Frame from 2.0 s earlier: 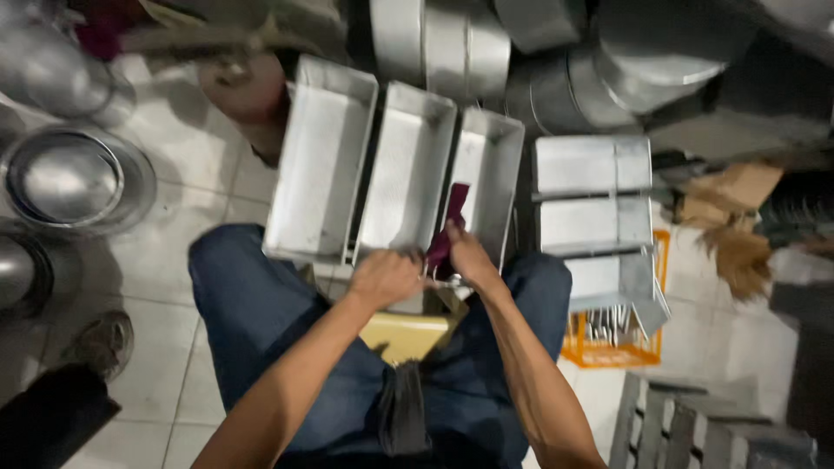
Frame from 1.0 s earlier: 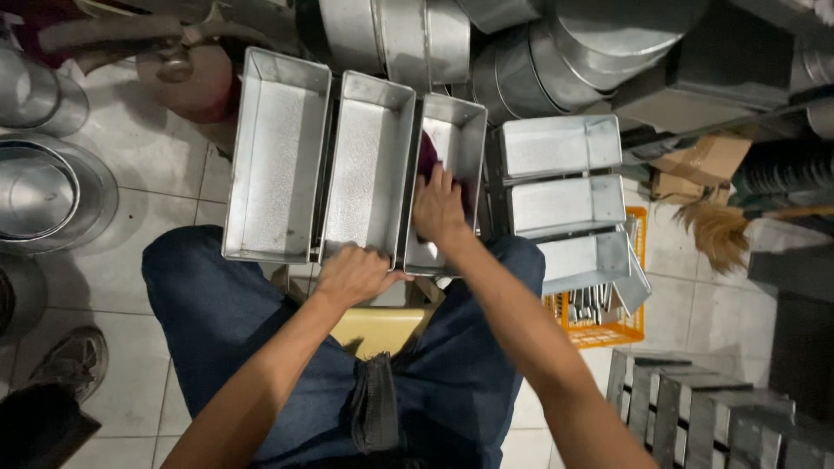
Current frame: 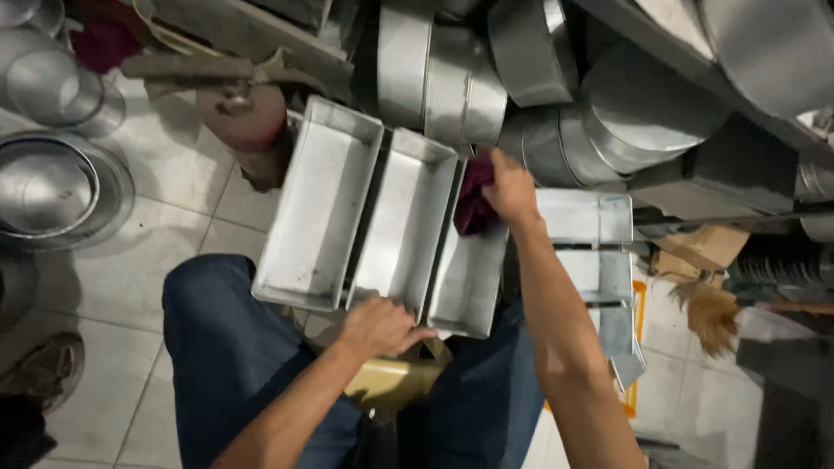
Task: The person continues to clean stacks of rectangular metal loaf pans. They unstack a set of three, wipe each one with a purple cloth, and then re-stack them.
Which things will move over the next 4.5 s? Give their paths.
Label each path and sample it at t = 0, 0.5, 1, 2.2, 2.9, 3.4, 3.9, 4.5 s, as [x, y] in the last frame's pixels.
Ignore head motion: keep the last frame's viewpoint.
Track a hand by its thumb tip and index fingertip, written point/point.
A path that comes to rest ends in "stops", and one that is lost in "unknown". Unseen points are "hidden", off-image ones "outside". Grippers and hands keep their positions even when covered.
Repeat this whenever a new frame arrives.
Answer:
purple cloth: [474, 198] [480, 163] [482, 177] [438, 167] [488, 140] [454, 159] [452, 163] [440, 164]
set of three joined metal loaf pans: [403, 224] [397, 220] [395, 223] [383, 226] [387, 224] [375, 224] [373, 224] [384, 215]
left hand: [431, 344]/[397, 335] [431, 350]/[398, 336] [424, 341]/[393, 332] [278, 204]/[285, 194] [276, 207]/[282, 186] [271, 205]/[281, 192] [263, 204]/[277, 195] [274, 207]/[285, 192]
right hand: [484, 191]/[485, 154] [467, 208]/[479, 171] [439, 200]/[457, 184] [418, 204]/[428, 194] [510, 154]/[501, 172] [423, 203]/[422, 190] [414, 212]/[418, 185] [402, 215]/[419, 190]

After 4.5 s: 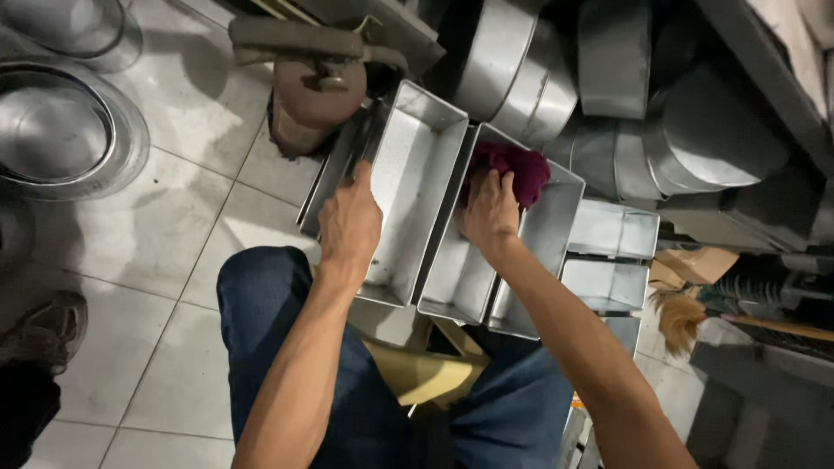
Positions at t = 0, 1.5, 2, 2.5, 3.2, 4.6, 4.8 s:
purple cloth: [511, 171] [476, 260] [499, 191] [460, 270] [503, 202] [472, 272] [464, 284]
set of three joined metal loaf pans: [473, 228] [485, 247] [485, 241] [489, 243] [485, 247] [487, 234] [480, 238]
left hand: [359, 203]/[368, 187] [371, 204]/[382, 189] [371, 202]/[377, 183] [375, 203]/[383, 194] [374, 200]/[381, 183] [385, 196]/[383, 177] [380, 197]/[375, 175]
right hand: [464, 218]/[480, 192] [444, 322]/[445, 302] [476, 235]/[486, 201] [455, 325]/[454, 322] [484, 261]/[495, 243] [444, 335]/[449, 326] [411, 347]/[432, 337]

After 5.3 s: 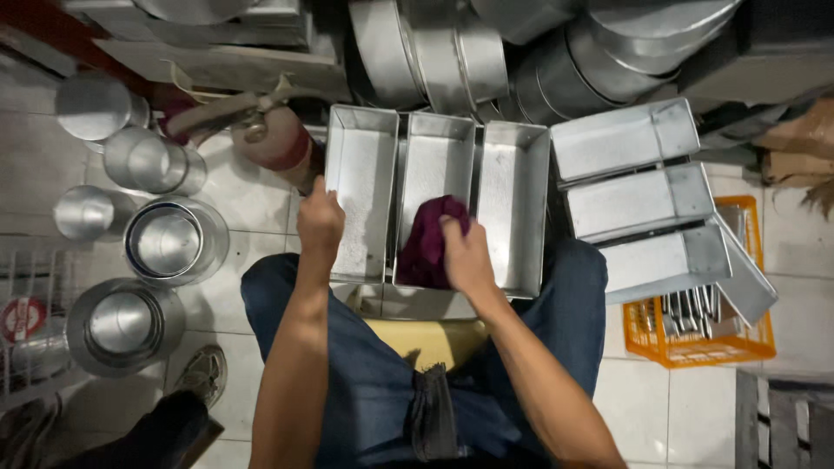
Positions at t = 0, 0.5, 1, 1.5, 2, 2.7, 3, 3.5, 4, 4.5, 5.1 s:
purple cloth: [431, 240] [413, 204] [426, 175] [424, 257] [418, 171] [430, 173] [431, 170] [431, 170] [439, 162] [432, 216] [433, 230]
left hand: [334, 190]/[324, 173] [333, 210]/[326, 195] [331, 208]/[326, 200] [328, 211]/[329, 202] [333, 217]/[327, 199] [333, 214]/[329, 199] [332, 216]/[331, 207] [332, 213]/[330, 203] [331, 212]/[332, 204] [331, 211]/[325, 194] [331, 210]/[328, 193]
right hand: [430, 228]/[431, 248] [393, 184]/[390, 210] [414, 139]/[404, 174] [367, 247]/[388, 279] [395, 116]/[412, 145] [417, 188]/[421, 182] [420, 180]/[423, 179] [419, 180]/[424, 176] [415, 181]/[437, 167] [436, 248]/[436, 249] [440, 265]/[435, 271]

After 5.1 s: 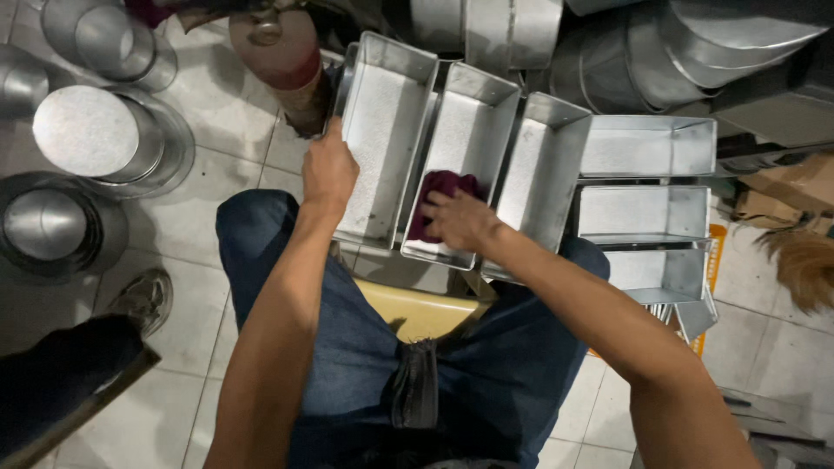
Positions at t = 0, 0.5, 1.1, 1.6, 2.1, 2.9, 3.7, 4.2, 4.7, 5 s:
purple cloth: [440, 199] [437, 201] [436, 226] [439, 236] [443, 238] [424, 183] [488, 187] [476, 89] [545, 36] [548, 69]
right hand: [441, 239]/[432, 243] [435, 241]/[428, 242] [437, 260]/[436, 260] [448, 296]/[448, 287] [400, 306]/[431, 286] [409, 153]/[431, 166] [542, 151]/[538, 144] [483, 98]/[481, 78] [483, 75]/[509, 76] [532, 100]/[563, 85]

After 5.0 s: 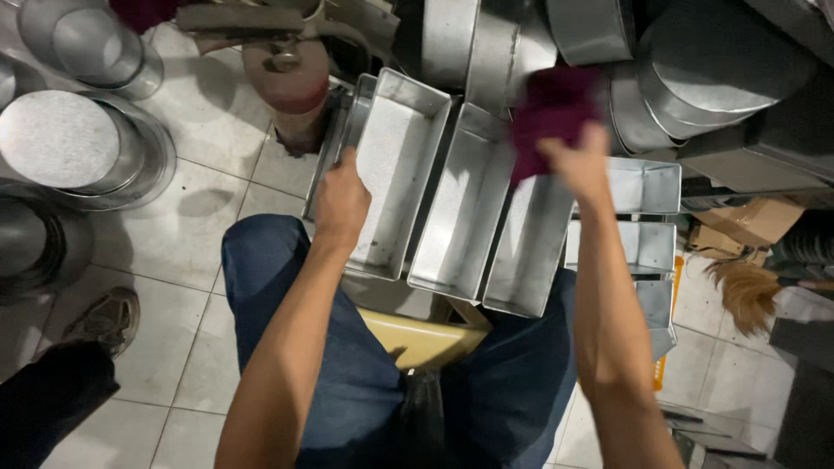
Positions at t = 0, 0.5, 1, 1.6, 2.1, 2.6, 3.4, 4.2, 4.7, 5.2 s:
purple cloth: [553, 117] [480, 133] [639, 140] [482, 165] [474, 237] [420, 121] [401, 139] [410, 165] [397, 157] [405, 164]
left hand: [352, 184]/[355, 168] [354, 184]/[354, 174] [353, 180]/[352, 165] [355, 184]/[357, 168] [426, 224]/[400, 191] [422, 153]/[416, 134] [415, 144]/[403, 129] [422, 148]/[434, 131] [413, 164]/[419, 153] [420, 146]/[430, 138]
right hand: [537, 143]/[565, 132] [489, 133]/[496, 130] [576, 130]/[575, 111] [457, 191]/[453, 171] [498, 237]/[478, 221] [494, 192]/[534, 165] [484, 209]/[483, 202] [492, 223]/[480, 207] stops

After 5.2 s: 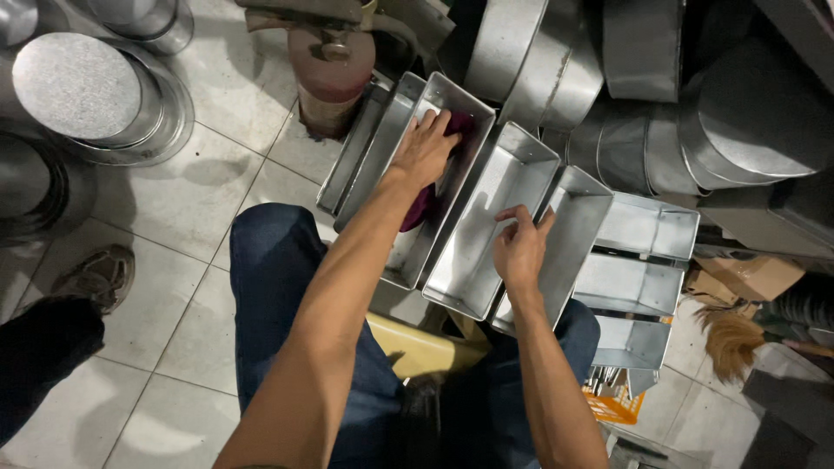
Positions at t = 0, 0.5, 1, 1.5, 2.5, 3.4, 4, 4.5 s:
purple cloth: [433, 167] [433, 157] [434, 173] [407, 227] [382, 228] [407, 202] [420, 146] [375, 262]
set of three joined metal loaf pans: [491, 221] [492, 220] [494, 223] [492, 222] [492, 222] [489, 225] [482, 205] [485, 211]
left hand: [451, 150]/[462, 143] [450, 142]/[452, 131] [459, 154]/[455, 159] [424, 215]/[418, 210] [388, 256]/[398, 254] [383, 159]/[373, 137] [391, 166]/[394, 143] [392, 166]/[395, 140]
right hand: [514, 241]/[503, 228] [515, 237]/[504, 226] [516, 237]/[505, 226] [517, 236]/[506, 225] [515, 236]/[502, 229] [462, 222]/[456, 210] [402, 180]/[404, 152] [389, 276]/[357, 264]

